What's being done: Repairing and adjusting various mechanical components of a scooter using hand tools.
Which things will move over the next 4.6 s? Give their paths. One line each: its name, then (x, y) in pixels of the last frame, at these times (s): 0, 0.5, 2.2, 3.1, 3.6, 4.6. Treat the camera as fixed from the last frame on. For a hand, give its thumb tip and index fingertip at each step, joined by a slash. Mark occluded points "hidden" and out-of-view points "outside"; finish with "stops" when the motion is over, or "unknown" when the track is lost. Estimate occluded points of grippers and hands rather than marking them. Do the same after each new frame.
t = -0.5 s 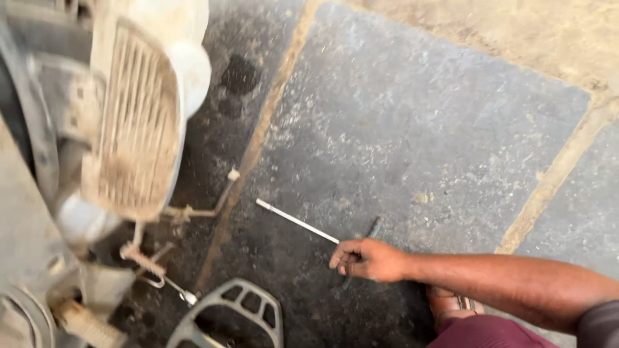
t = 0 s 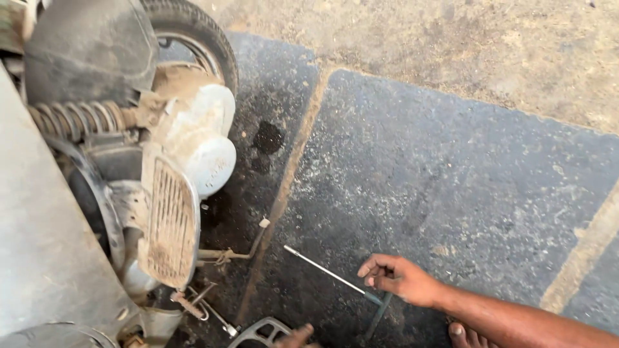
T-handle socket wrench: (337, 276) (337, 276) (339, 279) (340, 258) (307, 257) (315, 241)
grey metal luggage rack: (261, 338) (261, 338) (261, 338) (287, 346) outside (302, 334)
right hand: (371, 284)/(361, 278) (377, 279)/(366, 272) (379, 317)/(375, 303) (382, 297)/(373, 287) (351, 303)/(334, 271) (354, 270)/(336, 267)

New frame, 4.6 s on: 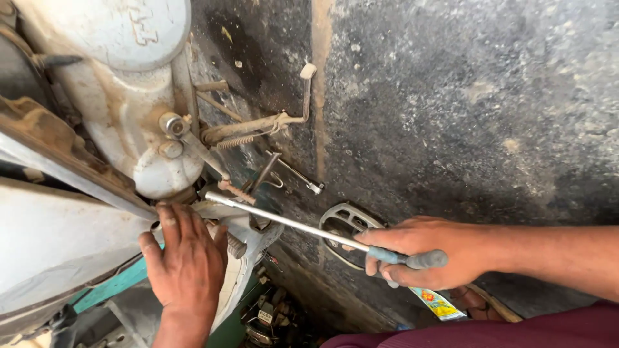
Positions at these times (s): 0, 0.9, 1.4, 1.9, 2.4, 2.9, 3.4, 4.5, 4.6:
T-handle socket wrench: (319, 233) (327, 209) (445, 169) (311, 222) (337, 206) (326, 210) (311, 203) (367, 179) (367, 182)
dusty ribbed cable: hidden hidden hidden hidden hidden hidden (185, 142) (201, 127) (203, 130)
left hand: (224, 229)/(185, 208) (281, 203)/(260, 202) (270, 227)/(257, 206) (246, 242)/(261, 199) (270, 233)/(280, 194) (267, 215)/(255, 179) (264, 190)/(228, 175) (205, 160)/(231, 156) (203, 161)/(231, 160)
right hand: (392, 272)/(362, 259) (396, 274)/(357, 234) (509, 280)/(491, 228) (380, 287)/(368, 246) (419, 267)/(396, 230) (422, 248)/(400, 224) (369, 241)/(347, 213) (234, 139)/(251, 149) (235, 138)/(254, 148)

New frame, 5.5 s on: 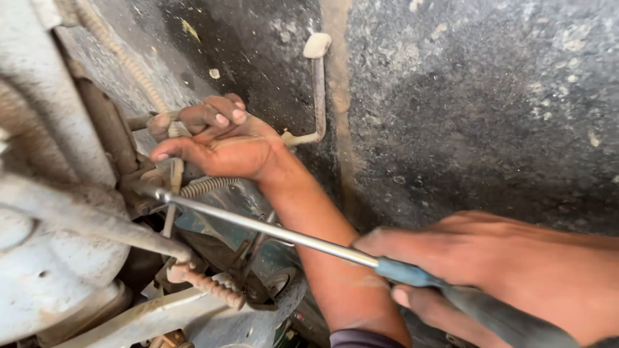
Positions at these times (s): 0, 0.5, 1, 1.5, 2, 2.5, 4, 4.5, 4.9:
T-handle socket wrench: (305, 241) (269, 275) (277, 327) (341, 262) outside (382, 292) (326, 302) (327, 316) (323, 303)
dusty ribbed cable: (153, 95) (178, 103) hidden hidden hidden hidden hidden hidden hidden
left hand: (149, 162)/(179, 121) (176, 163)/(194, 105) (228, 267)/(247, 228) unknown
right hand: (211, 99)/(247, 119) (302, 252)/(303, 254) outside (578, 228)/(567, 178) outside/(451, 337) outside/(487, 332) outside outside outside

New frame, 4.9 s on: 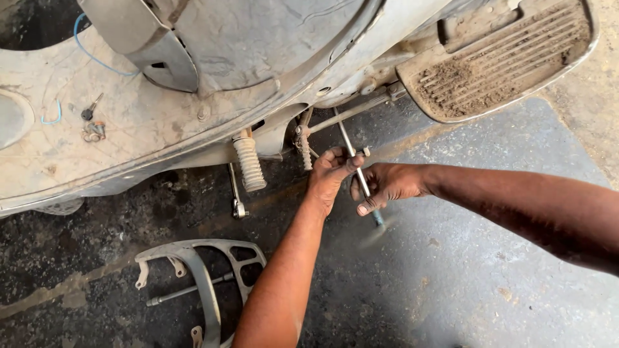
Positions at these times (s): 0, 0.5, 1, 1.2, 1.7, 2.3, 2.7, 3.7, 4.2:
T-handle socket wrench: (355, 162) (360, 161) (366, 151) (372, 133) (400, 121) (388, 124) (370, 129) (368, 128) (353, 128)
left hand: (358, 160)/(355, 151) (366, 165)/(360, 158) (376, 169)/(359, 159) (378, 169)/(361, 156) (350, 175)/(344, 167) (337, 175)/(322, 160) (324, 134)/(275, 101) (313, 157)/(286, 139) (354, 144)/(356, 137)
right hand: (364, 213)/(359, 202) (367, 215)/(366, 201) (382, 193)/(368, 166) (387, 180)/(376, 162) (408, 180)/(407, 164) (387, 177)/(393, 165) (375, 166)/(380, 172) (373, 168)/(382, 170) (359, 149)/(351, 154)

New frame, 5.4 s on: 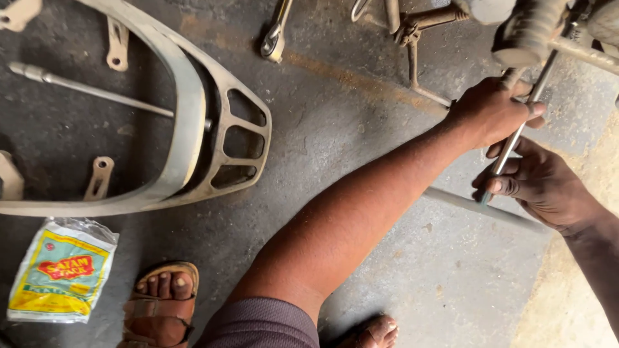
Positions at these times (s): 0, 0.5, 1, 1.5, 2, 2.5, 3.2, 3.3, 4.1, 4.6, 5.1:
T-handle socket wrench: (520, 121) (520, 133) (500, 165) (442, 196) (404, 215) (436, 155) (455, 105) (457, 103) (457, 113) (462, 123) (452, 112)
left hand: (543, 112)/(526, 95) (542, 128)/(536, 85) (529, 130)/(523, 94) (426, 97)/(428, 101) (352, 114)/(340, 109) (455, 93)/(444, 72) (488, 51)/(491, 37) (488, 48)/(492, 33) (504, 167)/(473, 174) (452, 128)/(445, 129) (448, 114)/(436, 95)
right hand: (492, 184)/(487, 164) (493, 196)/(479, 188) (472, 227)/(458, 215) (453, 272)/(446, 264) (434, 268)/(410, 247) (425, 203)/(424, 176) (435, 163)/(441, 138) (441, 160)/(447, 136) (423, 155)/(428, 128) (411, 184)/(418, 164) (404, 178)/(403, 168)

